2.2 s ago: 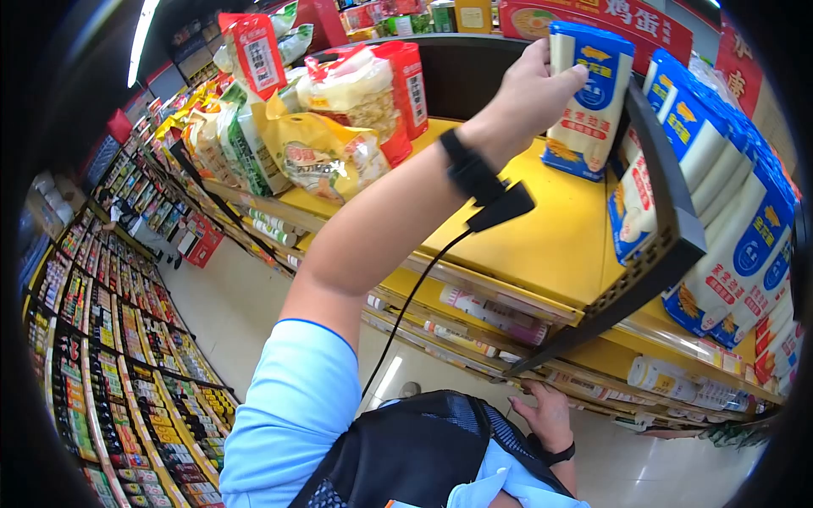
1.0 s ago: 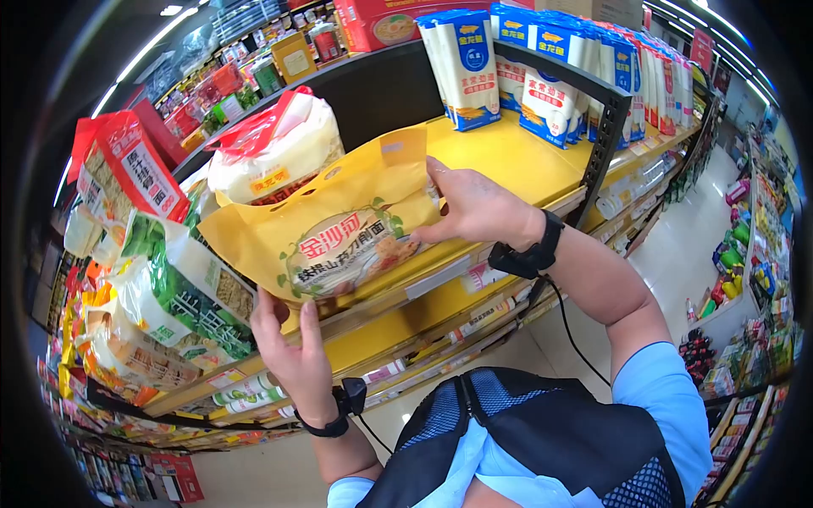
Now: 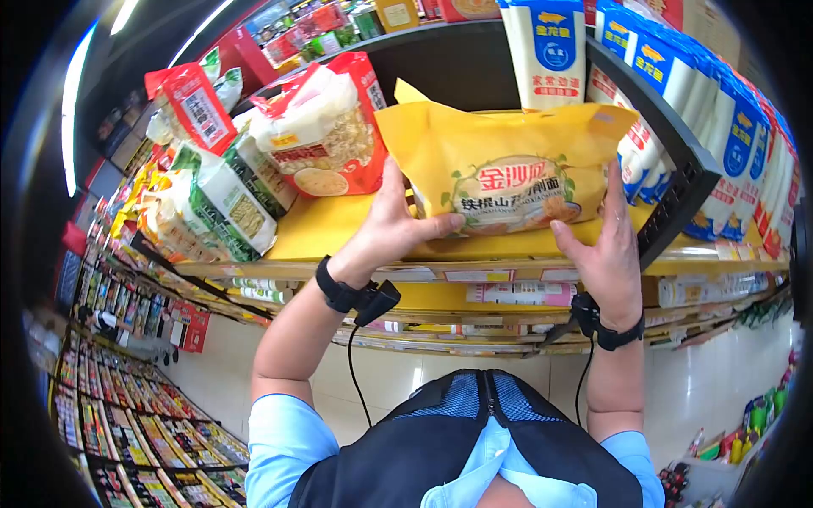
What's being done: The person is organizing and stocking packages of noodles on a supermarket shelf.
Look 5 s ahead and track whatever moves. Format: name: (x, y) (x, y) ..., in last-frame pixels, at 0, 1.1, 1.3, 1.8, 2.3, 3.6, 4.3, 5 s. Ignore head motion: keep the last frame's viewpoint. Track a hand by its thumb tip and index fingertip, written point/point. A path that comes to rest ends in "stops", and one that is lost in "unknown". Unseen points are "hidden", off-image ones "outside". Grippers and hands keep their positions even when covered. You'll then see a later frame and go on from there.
yellow noodle bag: (506, 171) (505, 193) (472, 188) (435, 182) (458, 171) (537, 108) (452, 103) (452, 103)
white and red noodle bag: (318, 133) (318, 133) (318, 133) (318, 133) (318, 133) (318, 133) (313, 138) (333, 138)
left hand: (461, 220)/(427, 148) (344, 198)/(321, 142) (275, 145)/(245, 126) (340, 219)/(316, 170) (410, 239)/(414, 189) (510, 144)/(467, 83) (276, 147)/(267, 131) (319, 161)/(302, 115)
right hand: (557, 227)/(614, 161) (558, 268)/(586, 200) (539, 271)/(562, 200) (536, 255)/(583, 179) (510, 304)/(539, 231) (543, 340)/(569, 285) (504, 330)/(522, 297) (450, 347)/(470, 326)

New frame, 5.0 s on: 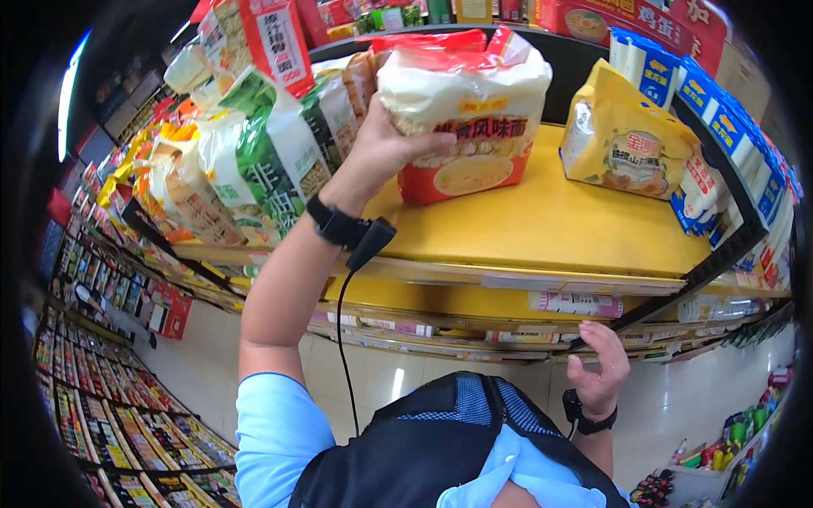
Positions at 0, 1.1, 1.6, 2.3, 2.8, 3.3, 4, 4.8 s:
white and red noodle bag: (464, 117) (668, 171) stops
red pork-rib noodle pack: (426, 42) (426, 42) (426, 42) (426, 42) (439, 88) (483, 85) (561, 82) (580, 83)
left hand: (454, 139)/(427, 79) (669, 201)/(624, 122) (651, 202)/(634, 182) (451, 29)/(394, 11) (420, 66)/(386, 62) (475, 92)/(445, 79) (562, 99)/(514, 84) (587, 126)/(572, 110)
right hand: (567, 356)/(585, 335) (634, 372)/(642, 355) (633, 368)/(643, 351) (588, 383)/(602, 368) (561, 381)/(575, 365) (560, 381)/(574, 365) (572, 378)/(585, 360) (596, 371)/(605, 352)

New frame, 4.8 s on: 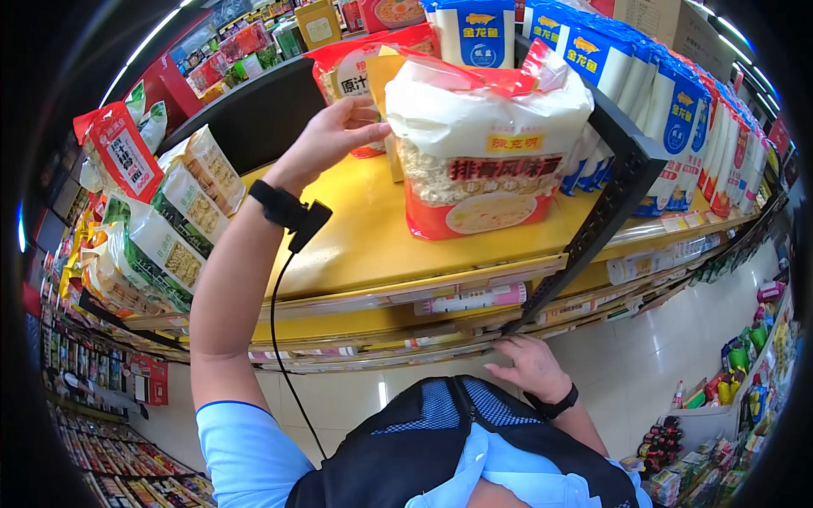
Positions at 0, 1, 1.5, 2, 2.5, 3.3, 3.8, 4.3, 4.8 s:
red pork-rib noodle pack: (356, 86) (355, 83) (351, 78) (383, 90) (358, 80) stops
red pork-rib noodle pack: (118, 152) (118, 152) (118, 152) (118, 152) (118, 152) (118, 152) (118, 152) (121, 146) (125, 129)
left hand: (384, 124)/(378, 111) (390, 128)/(371, 103) (395, 131)/(399, 130) (346, 88)/(350, 92) (207, 216)/(216, 191) (169, 302)/(146, 292) stops
right hand: (491, 369)/(497, 347) (502, 237)/(583, 164) (498, 211)/(573, 146) (516, 254)/(588, 182) (481, 357)/(498, 308) (252, 350)/(235, 308) (108, 195)/(150, 118) (102, 168)/(117, 133) (113, 140)/(141, 92)

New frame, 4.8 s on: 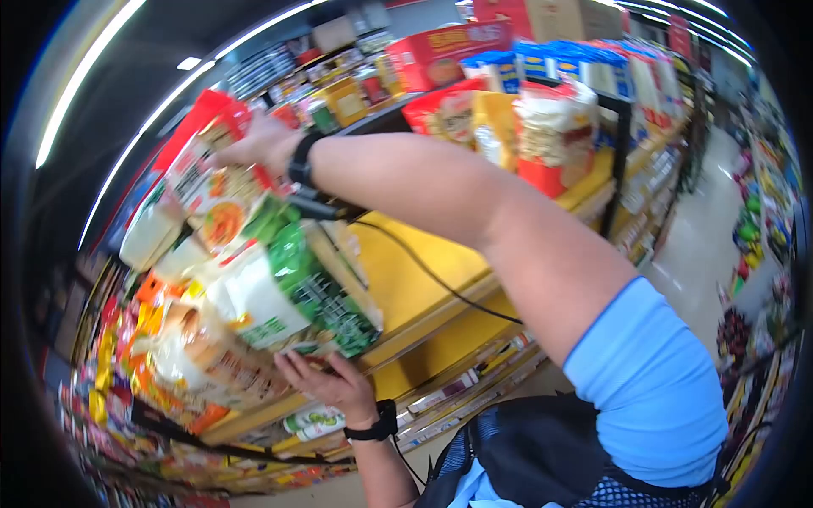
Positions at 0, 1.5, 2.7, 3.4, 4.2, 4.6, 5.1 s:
red pork-rib noodle pack: (210, 171) (471, 182) (387, 171) stops
left hand: (329, 354)/(287, 350) (444, 199)/(419, 184) (386, 172)/(360, 166) (416, 184)/(341, 195) (482, 231)/(443, 189) (352, 366)/(326, 352) (316, 362)/(269, 355)
right hand: (215, 164)/(240, 125) (541, 198)/(544, 134) (608, 264)/(598, 235) (607, 284)/(598, 263) (567, 333)/(556, 312) (506, 361)/(497, 334) (378, 333)/(374, 257)

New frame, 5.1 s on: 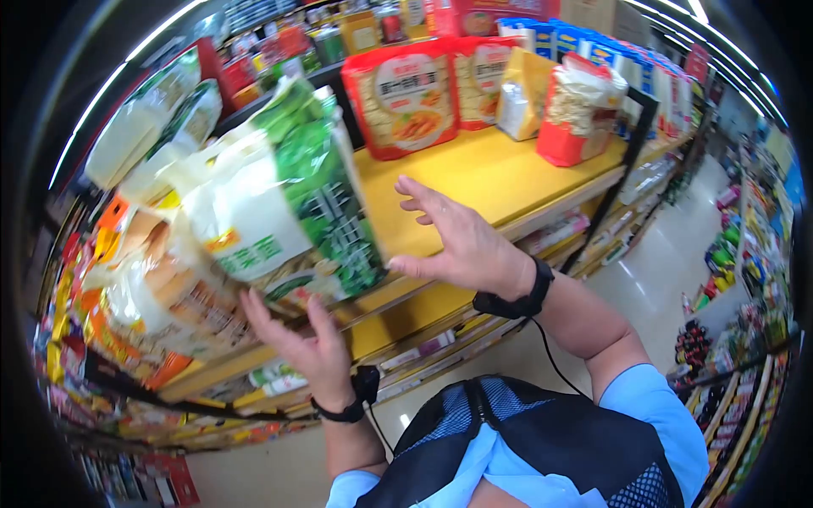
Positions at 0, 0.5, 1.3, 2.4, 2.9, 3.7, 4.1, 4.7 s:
green and white spinach noodle pack: (282, 210) (282, 201) (444, 126) (432, 106) (418, 110) (442, 72) stops
green and white spinach noodle pack: (340, 140) (340, 140) (340, 140) (340, 140) (340, 140) (312, 174) (375, 178) (465, 137)
left hand: (309, 301)/(252, 290) (303, 313)/(256, 291) (448, 188)/(408, 156) (439, 146)/(402, 126) (274, 242)/(234, 223) (287, 229)/(262, 217) (345, 220)/(312, 188) (462, 173)/(423, 142)
right hand: (396, 268)/(403, 179) (342, 263)/(348, 170) (497, 150)/(474, 109) (470, 125)/(473, 73) (456, 131)/(471, 108) (337, 175)/(358, 118) (418, 158)/(418, 87) (545, 157)/(565, 98)

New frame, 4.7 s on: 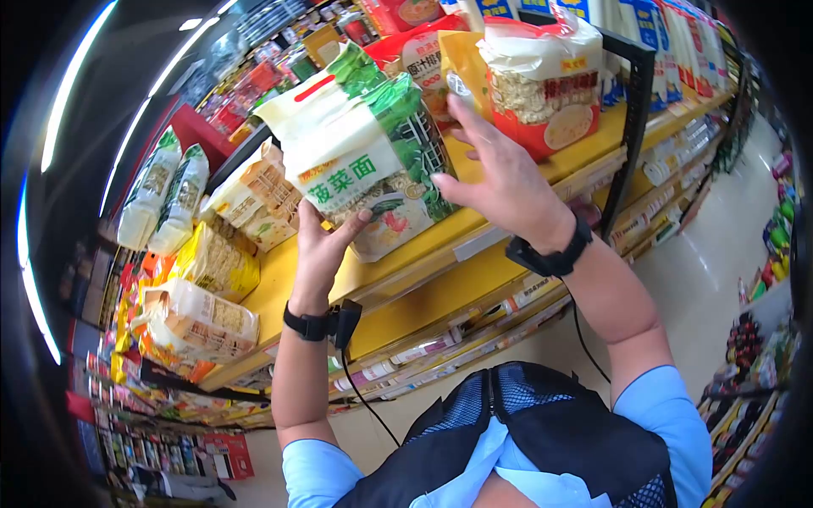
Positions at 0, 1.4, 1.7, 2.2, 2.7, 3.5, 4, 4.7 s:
green and white spinach noodle pack: (324, 91) (359, 65) (357, 71) (362, 71) (362, 66) (337, 86) (335, 85) (343, 106)
green and white spinach noodle pack: (368, 171) (431, 130) (425, 138) (424, 139) (423, 131) (398, 153) (392, 154) (393, 157)
left hand: (366, 213)/(332, 186) (358, 150)/(368, 145) (311, 146)/(326, 153) (316, 135)/(323, 140) (327, 103)/(336, 108) (310, 119)/(312, 124) (304, 127)/(340, 127) (372, 270)/(319, 257)
right hand: (444, 181)/(454, 96) (487, 182)/(499, 95) (486, 190)/(495, 103) (481, 193)/(490, 101) (490, 198)/(505, 109) (461, 194)/(473, 105) (463, 195)/(469, 106) (482, 204)/(477, 135)

